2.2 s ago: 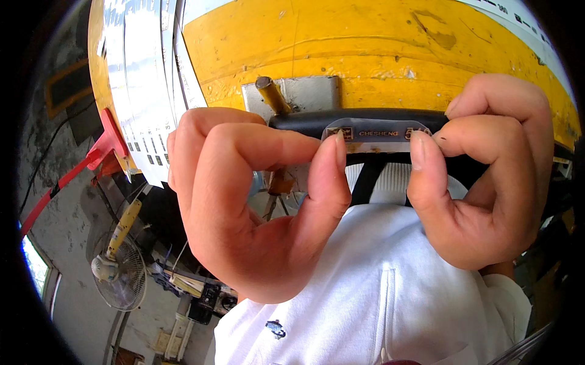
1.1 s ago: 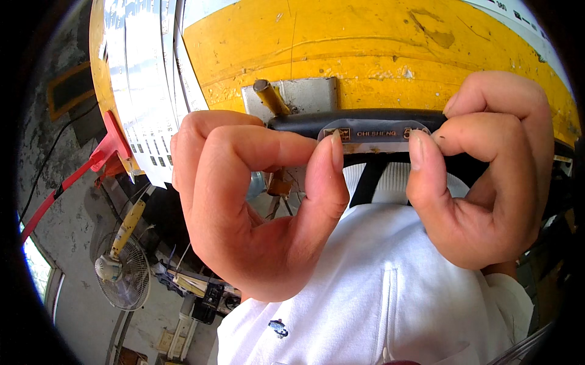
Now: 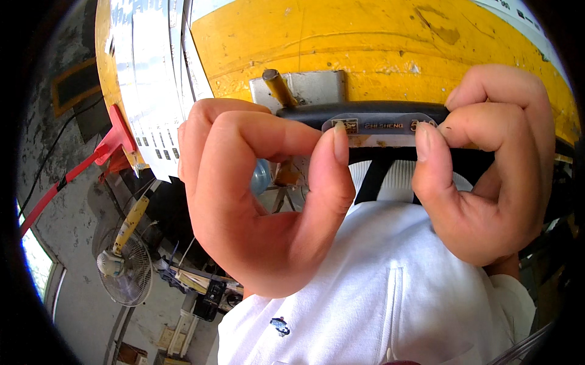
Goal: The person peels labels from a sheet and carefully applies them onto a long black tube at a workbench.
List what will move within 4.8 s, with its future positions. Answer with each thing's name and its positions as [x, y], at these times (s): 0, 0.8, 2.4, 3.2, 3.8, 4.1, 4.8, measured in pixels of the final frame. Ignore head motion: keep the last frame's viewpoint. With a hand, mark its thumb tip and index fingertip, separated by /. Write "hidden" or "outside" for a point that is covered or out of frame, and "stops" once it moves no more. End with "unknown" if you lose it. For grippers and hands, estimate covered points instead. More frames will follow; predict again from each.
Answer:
clear decal strip with gold lettering: [380, 129] [380, 130] [376, 116] [339, 146] hidden hidden hidden
left hand: [329, 128]/[306, 152] [326, 131]/[304, 155] [323, 173]/[301, 115] [304, 163]/[282, 109] [363, 334]/[342, 275] [310, 303]/[307, 281] [264, 198]/[259, 185]
right hand: [440, 133]/[454, 137] [440, 135]/[451, 137] [429, 132]/[436, 131] [356, 191]/[360, 190] [364, 266]/[355, 265] [394, 258]/[389, 260] [453, 220]/[475, 224]

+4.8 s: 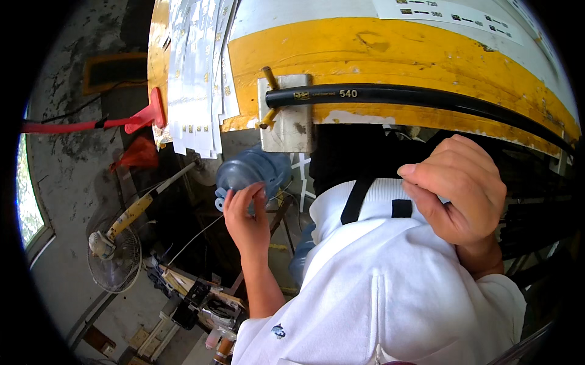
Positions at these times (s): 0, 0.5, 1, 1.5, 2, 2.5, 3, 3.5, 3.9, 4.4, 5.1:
single white label sheet: [452, 17] [452, 17] [452, 17] [448, 22] [451, 25] [360, 6] [191, 73] hidden hidden hidden hidden
rubber-banded stack of label sheets: hidden outside outside outside outside outside outside [486, 8] [492, 15] [494, 20] [497, 19]
left hand: [258, 196]/[254, 183] [276, 207]/[273, 196] [426, 151]/[425, 118] [443, 126]/[444, 99] [453, 112]/[460, 81] [488, 57]/[480, 9] [174, 82]/[160, 71] outside [493, 23]/[512, 17] [484, 16]/[514, 25] [487, 19]/[513, 24]
right hand: [399, 183]/[411, 172] [518, 87]/[521, 79] [521, 53]/[518, 34] [515, 50]/[512, 29] [514, 46]/[518, 34] unknown

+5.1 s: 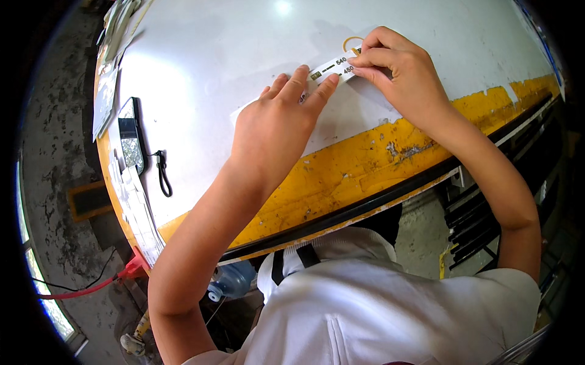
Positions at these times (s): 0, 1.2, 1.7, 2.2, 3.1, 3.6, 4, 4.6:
clear decal strip with gold lettering: [329, 68] [329, 68] [331, 67] [340, 84] [244, 304] [228, 301] [207, 273] [209, 259]
left hand: [298, 104]/[332, 77] [293, 105]/[334, 75] [291, 103]/[344, 77] [276, 112]/[319, 78] [240, 309]/[241, 303] [225, 301]/[221, 298] [197, 279]/[195, 282] [199, 262]/[196, 271]
right hand: [358, 68]/[355, 56] [357, 60]/[357, 47] [355, 58]/[359, 50] [356, 74]/[358, 72] [274, 293]/[270, 290] [253, 304]/[250, 302] [233, 266]/[230, 269] [232, 255]/[224, 257]

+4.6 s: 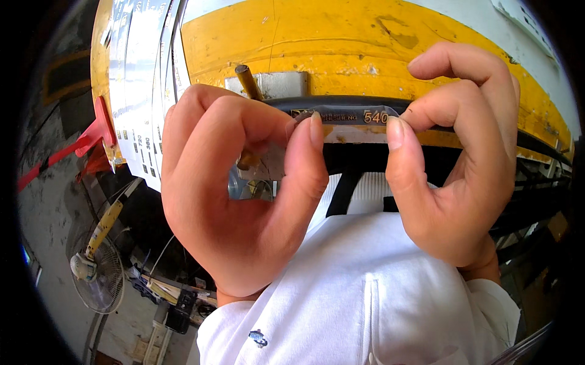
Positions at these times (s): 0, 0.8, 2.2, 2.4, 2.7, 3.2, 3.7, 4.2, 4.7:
clear decal strip with gold lettering: [347, 120] [296, 170] [251, 156] [256, 146] [253, 135] [252, 131] [256, 127] [257, 125] [259, 122]
left hand: [297, 122]/[277, 145] [230, 199]/[239, 155] [168, 185]/[197, 143] [174, 176]/[195, 146] [172, 166]/[200, 143] [169, 169]/[199, 141] [173, 167]/[204, 144] [172, 168]/[205, 143] [176, 162]/[209, 145]
right hand: [416, 130]/[424, 125] [409, 153]/[405, 133] [397, 191]/[438, 183] [403, 186]/[448, 189] [381, 158]/[399, 169] [378, 165]/[396, 176] [376, 143]/[407, 169] [373, 144]/[406, 170] [372, 143]/[400, 166]

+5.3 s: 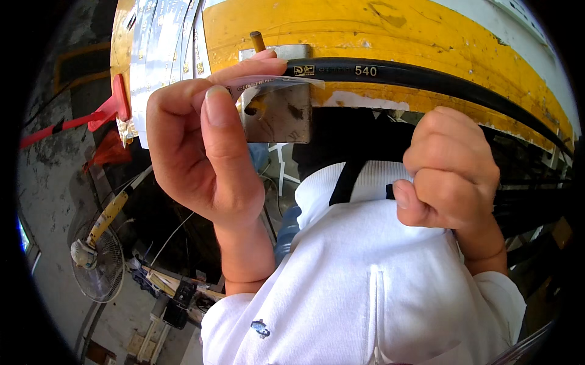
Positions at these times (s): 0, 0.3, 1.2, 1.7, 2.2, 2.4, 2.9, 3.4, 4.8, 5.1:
clear decal strip with gold lettering: [265, 84] [264, 85] [261, 83] [265, 85] [270, 85] [267, 86] [265, 85] [270, 85] [357, 90] [346, 78]
left hand: [195, 98]/[221, 94] [195, 101]/[220, 96] [190, 102]/[218, 87] [191, 102]/[218, 88] [198, 104]/[223, 91] [199, 102]/[224, 94] [198, 102]/[221, 93] [197, 104]/[224, 93] [313, 93]/[296, 98] [302, 85]/[290, 92]
right hand: [388, 168]/[411, 174] [380, 144]/[396, 159] [373, 137]/[391, 139] [373, 128]/[383, 126] [375, 126]/[383, 128] [377, 132]/[399, 137] [369, 147]/[380, 149] [375, 166]/[387, 169] [417, 93]/[429, 94] [395, 83]/[405, 80]

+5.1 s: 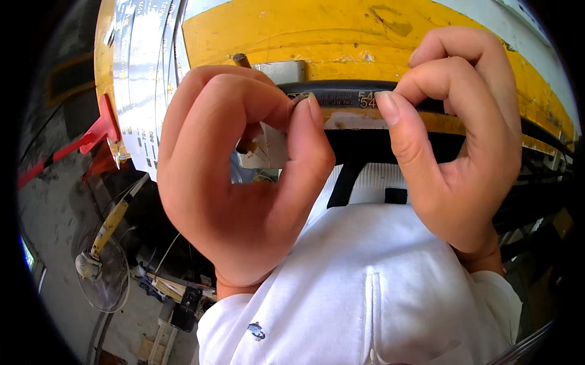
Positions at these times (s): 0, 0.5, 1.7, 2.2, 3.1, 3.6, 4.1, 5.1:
clear decal strip with gold lettering: [340, 102] [341, 110] [341, 111] [339, 106] [338, 106] [339, 101] [341, 100] [369, 126]
left hand: [290, 112]/[276, 125] [298, 116]/[277, 142] [298, 118]/[279, 141] [301, 113]/[276, 139] [302, 111]/[278, 136] [299, 108]/[276, 132] [299, 106]/[279, 130] [358, 154]/[368, 153]
right hand: [397, 102]/[409, 101] [393, 108]/[408, 109] [390, 116]/[403, 110] [434, 129]/[411, 113] [412, 148]/[367, 107] [410, 143]/[373, 123] [408, 136]/[364, 113] [428, 126]/[416, 117]

